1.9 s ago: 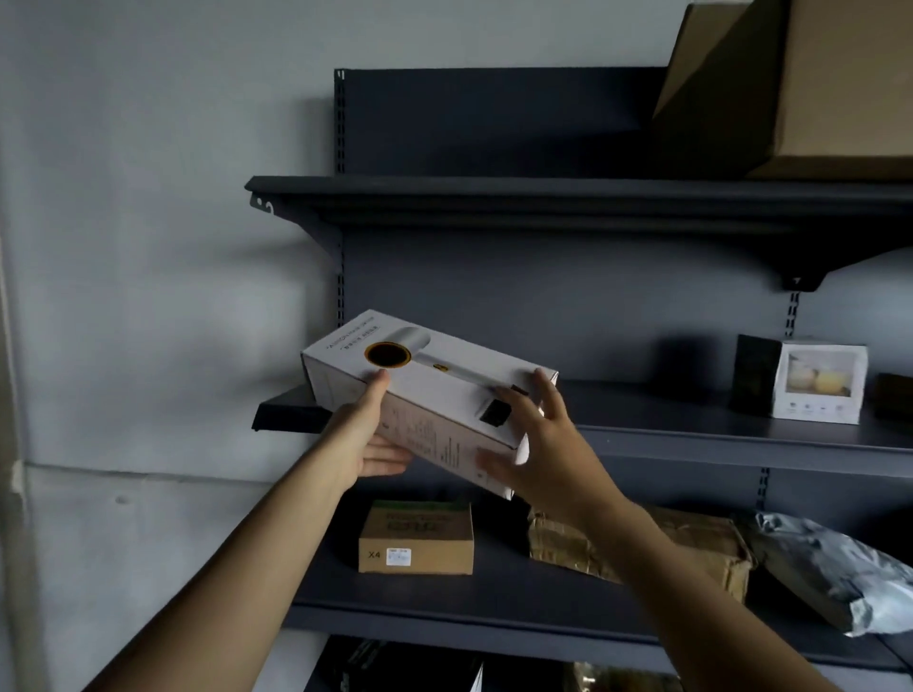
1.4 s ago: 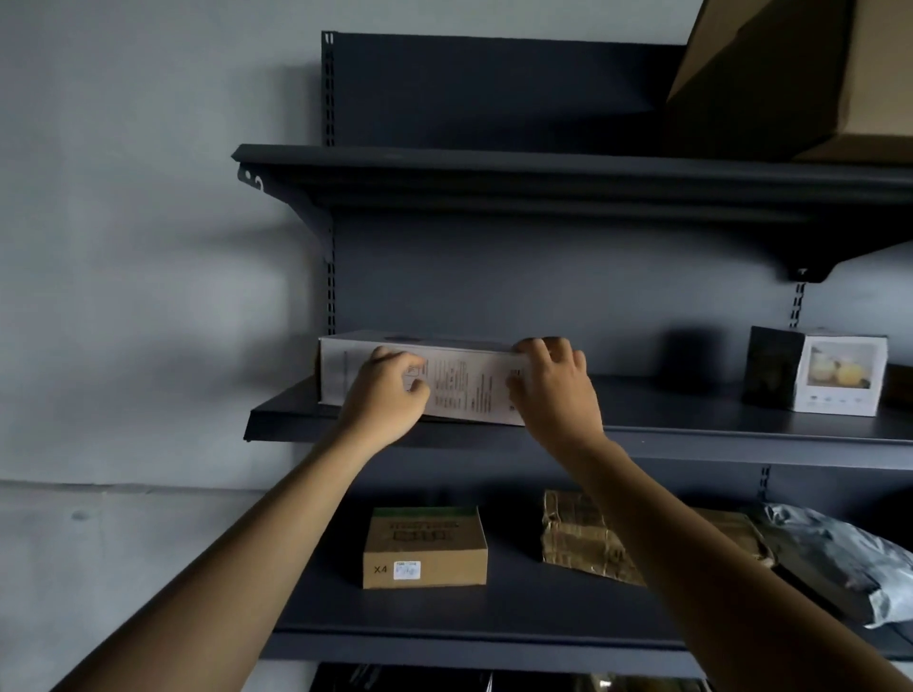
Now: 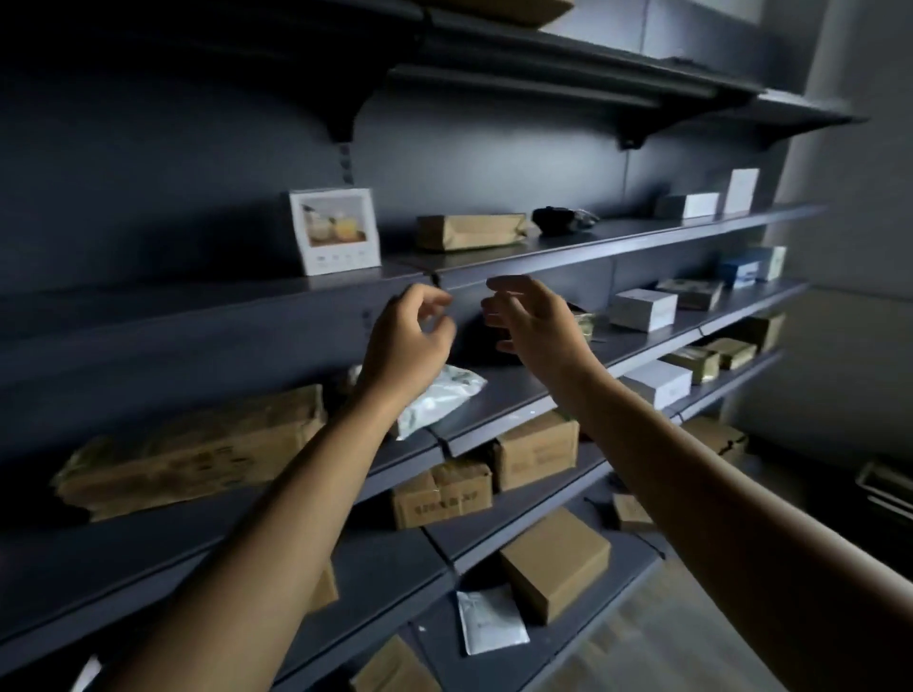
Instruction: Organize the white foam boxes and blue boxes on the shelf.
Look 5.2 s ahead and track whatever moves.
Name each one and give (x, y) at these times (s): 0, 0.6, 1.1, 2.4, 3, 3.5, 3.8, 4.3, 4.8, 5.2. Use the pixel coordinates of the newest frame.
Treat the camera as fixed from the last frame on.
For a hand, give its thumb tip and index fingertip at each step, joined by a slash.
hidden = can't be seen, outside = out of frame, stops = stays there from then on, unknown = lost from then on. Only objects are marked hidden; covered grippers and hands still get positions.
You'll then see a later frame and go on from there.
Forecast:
white foam box: (767, 261) (767, 261) (767, 261) (767, 261) (767, 261) (776, 261) (785, 259) (793, 256) stops
left hand: (441, 317)/(450, 300) (746, 307)/(753, 300) (809, 279)/(813, 273) (809, 255)/(809, 249) (782, 266)/(765, 261) (785, 264)/(765, 261) (790, 261)/(768, 258) (800, 257)/(776, 253) (812, 242)/(791, 255) (797, 248)/(790, 258)
right hand: (497, 296)/(484, 285) (783, 304)/(774, 295) (852, 274)/(843, 265) (852, 258)/(845, 252) (796, 266)/(790, 264) (792, 254)/(790, 256) (807, 247)/(802, 254) (812, 246)/(801, 244) (818, 247)/(812, 249) (824, 244)/(800, 250)

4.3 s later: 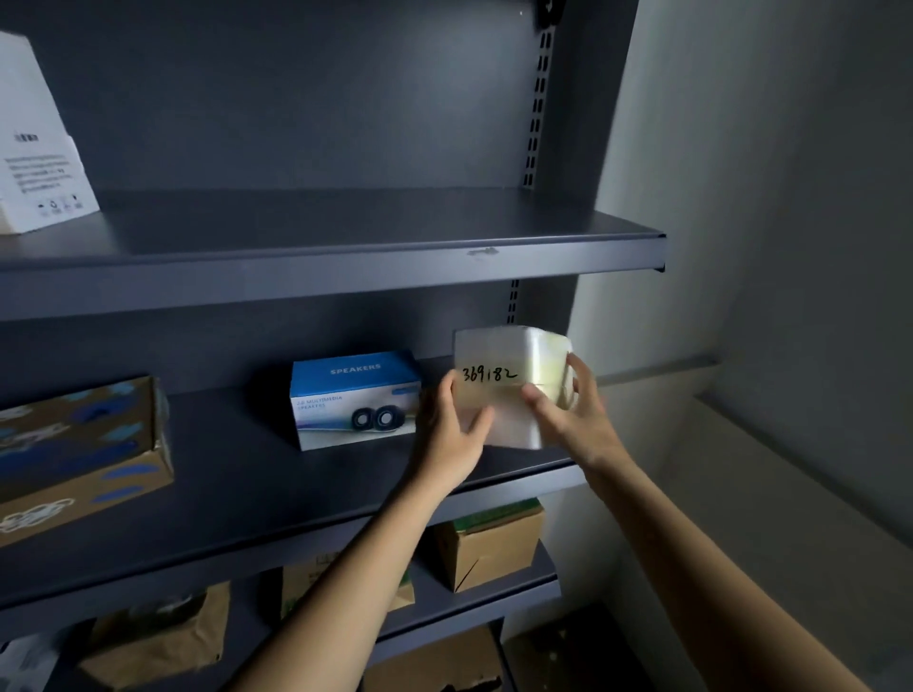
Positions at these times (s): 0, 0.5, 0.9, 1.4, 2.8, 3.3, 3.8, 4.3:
white foam box: (511, 385) (526, 395) (524, 392) (524, 382) (531, 384) (519, 390) (525, 381) (504, 371)
left hand: (495, 404)/(452, 367) (505, 373)/(493, 384) (481, 374)/(489, 393) (511, 386)/(495, 387) (469, 396)/(468, 364) (495, 358)/(470, 359) (478, 370)/(474, 365) (475, 389)/(467, 370)
right hand: (515, 386)/(555, 350) (578, 381)/(573, 380) (572, 383)/(562, 367) (560, 377)/(571, 348) (564, 388)/(570, 348) (568, 399)/(564, 390) (561, 405)/(576, 368) (543, 387)/(538, 368)

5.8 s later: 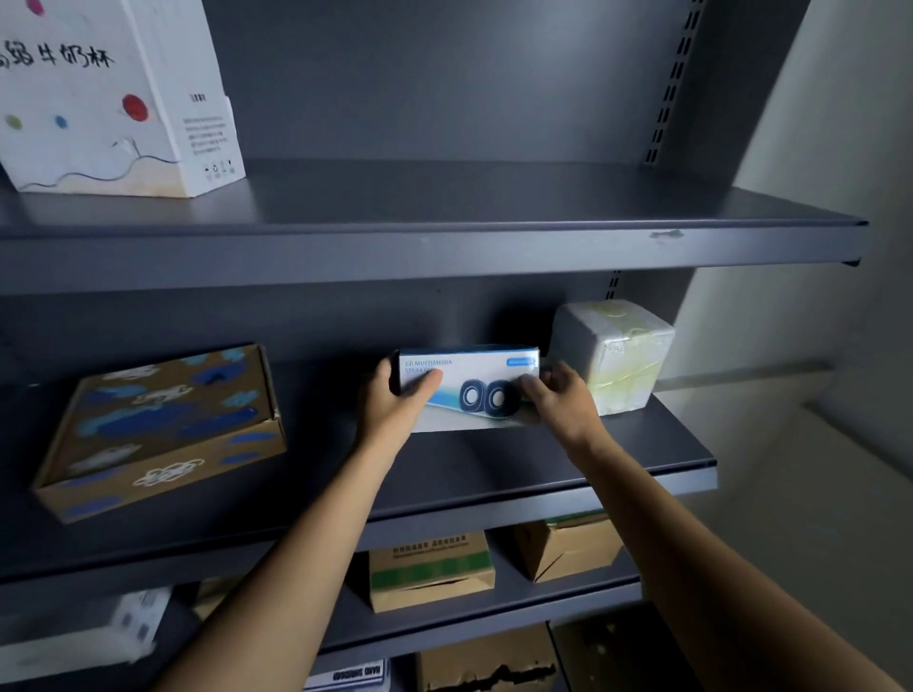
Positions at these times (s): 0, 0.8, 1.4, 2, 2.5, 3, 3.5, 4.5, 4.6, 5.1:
blue speakers box: (468, 387) (473, 360) (443, 362) (463, 368) (480, 360) (467, 367) (465, 379) (472, 386) (472, 387) (464, 391)
left hand: (434, 373)/(421, 363) (476, 373)/(449, 353) (475, 369)/(406, 353) (401, 368)/(416, 365) (459, 363)/(461, 377) (448, 362)/(423, 370) (393, 362)/(419, 378) (397, 366)/(407, 370) (404, 374)/(405, 373) (398, 394)/(390, 369)
right hand: (523, 380)/(526, 380) (491, 361)/(499, 340) (494, 398)/(458, 372) (527, 376)/(526, 378) (467, 410)/(529, 339) (490, 424)/(462, 370) (532, 375)/(534, 342) (549, 371)/(540, 373) (546, 376)/(543, 382) (524, 390)/(523, 373)

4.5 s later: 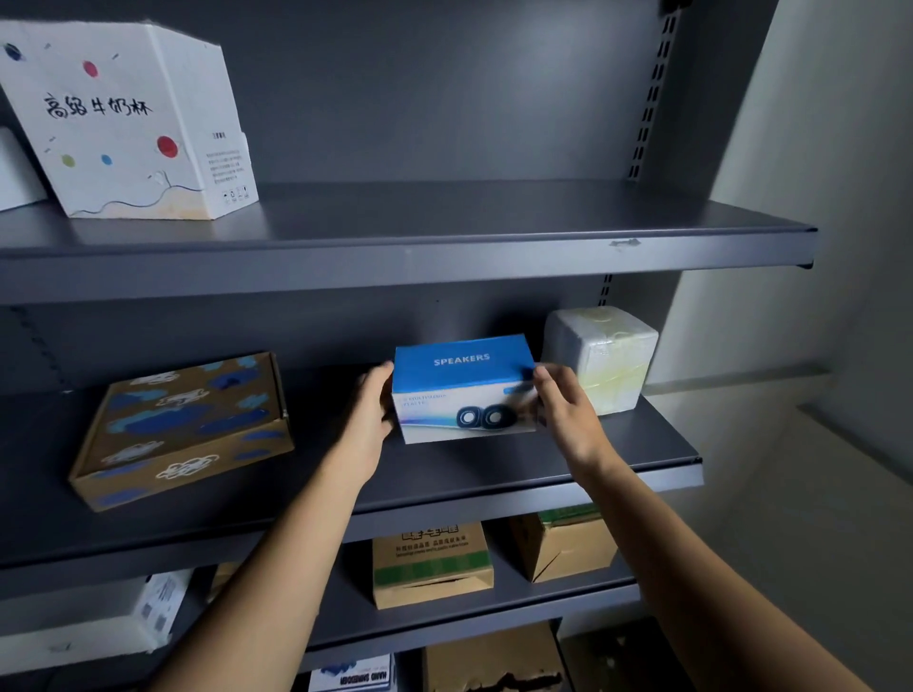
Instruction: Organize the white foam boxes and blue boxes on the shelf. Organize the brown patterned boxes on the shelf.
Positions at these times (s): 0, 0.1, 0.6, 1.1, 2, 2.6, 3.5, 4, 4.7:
brown box with blue cloud pattern: (183, 427) (183, 427) (183, 427) (183, 427) (172, 426) (129, 423) (115, 460) (67, 439) (113, 446)
left hand: (395, 367)/(404, 372) (401, 375)/(402, 375) (396, 394)/(389, 372) (399, 416)/(388, 387) (82, 457)/(96, 459) (51, 400)/(66, 410) outside/(40, 463) (65, 450)/(102, 465) outside/(28, 457)
right hand: (534, 371)/(526, 373) (532, 376)/(529, 381) (515, 390)/(514, 375) (486, 404)/(477, 378) (249, 432)/(273, 423) (234, 408)/(227, 427) (228, 440)/(223, 461) (65, 458)/(181, 445) (218, 436)/(251, 443)

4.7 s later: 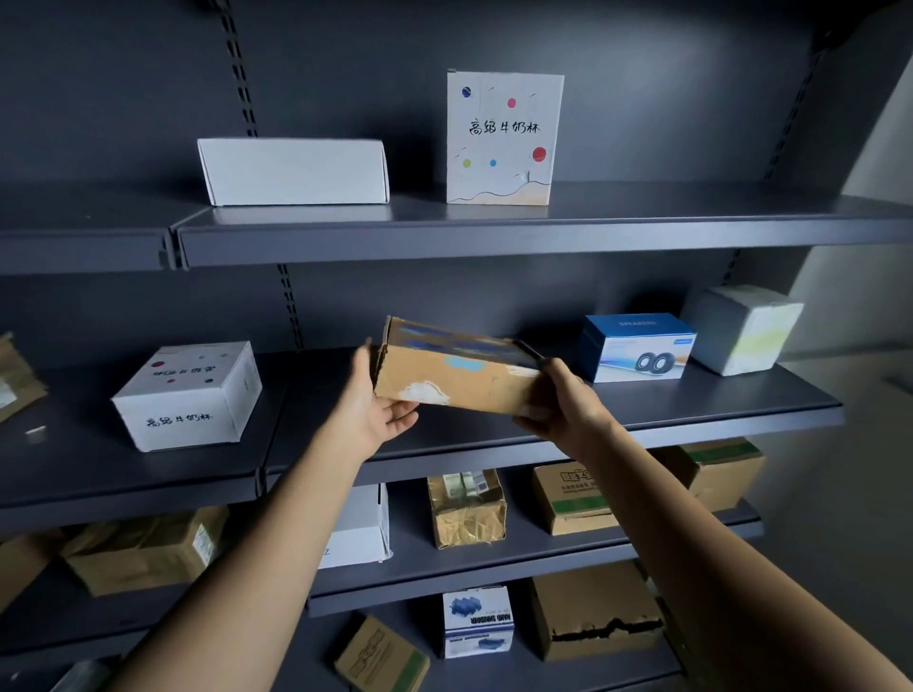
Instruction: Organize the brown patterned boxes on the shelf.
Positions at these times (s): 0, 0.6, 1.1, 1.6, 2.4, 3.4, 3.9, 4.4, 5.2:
brown box with blue cloud pattern: (462, 368) (437, 353) (485, 376) (474, 358) (470, 367) (481, 368) (477, 350) (458, 366) (454, 380)
left hand: (376, 341)/(417, 372) (456, 347)/(453, 360) (421, 346)/(448, 369) (466, 356)/(461, 366) (396, 382)/(414, 381) (423, 412)/(395, 354) (400, 382)/(395, 367) (398, 367)/(384, 348) (329, 377)/(323, 353)
right hand: (535, 362)/(531, 375) (515, 354)/(519, 370) (553, 373)/(549, 384) (506, 360)/(523, 366) (556, 366)/(546, 367) (556, 399)/(556, 381) (555, 389)/(540, 369) (537, 390)/(532, 359) (422, 383)/(409, 359)

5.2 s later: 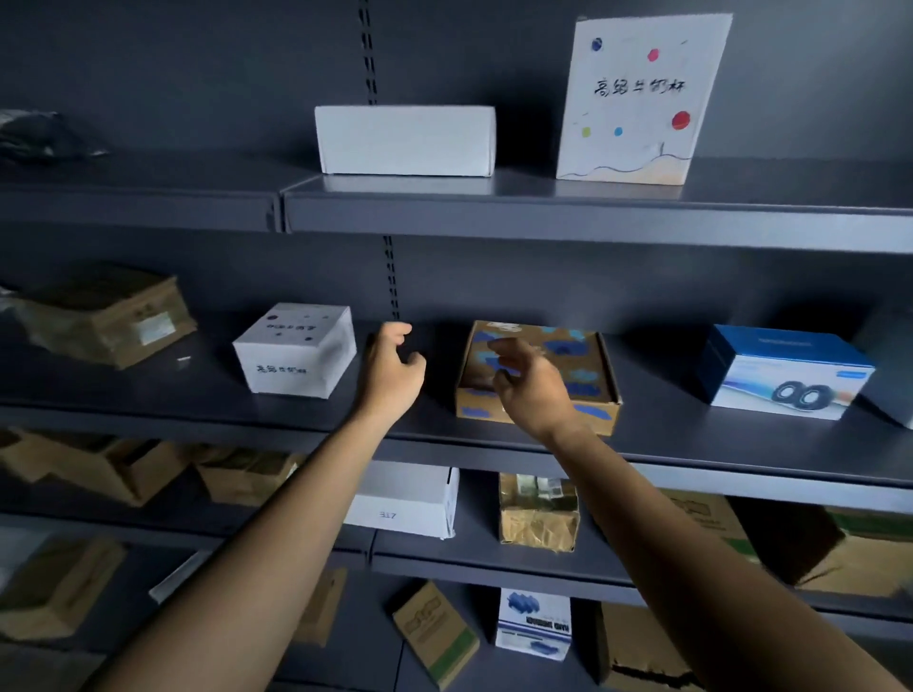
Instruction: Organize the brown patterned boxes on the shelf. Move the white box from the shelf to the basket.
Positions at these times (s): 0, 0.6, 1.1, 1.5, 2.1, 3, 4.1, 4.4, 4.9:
small white box with colored dots: (297, 348) (273, 344) (262, 319) (255, 323) (225, 334) (205, 327) (197, 332) (211, 336) (196, 331)
left hand: (409, 353)/(407, 328) (252, 324)/(256, 326) (241, 347)/(238, 320) (232, 329)/(223, 307) (183, 276)/(194, 305) (178, 290)/(202, 311) (189, 309)/(211, 319) (198, 325)/(222, 333) (187, 329)/(218, 326)
right hand: (501, 374)/(491, 347) (315, 364)/(334, 340) (298, 340)/(318, 340) (309, 331)/(324, 342) (295, 308)/(313, 339) (254, 315)/(305, 346) (263, 328)/(267, 333) (254, 333)/(249, 336) (260, 325)/(246, 318)

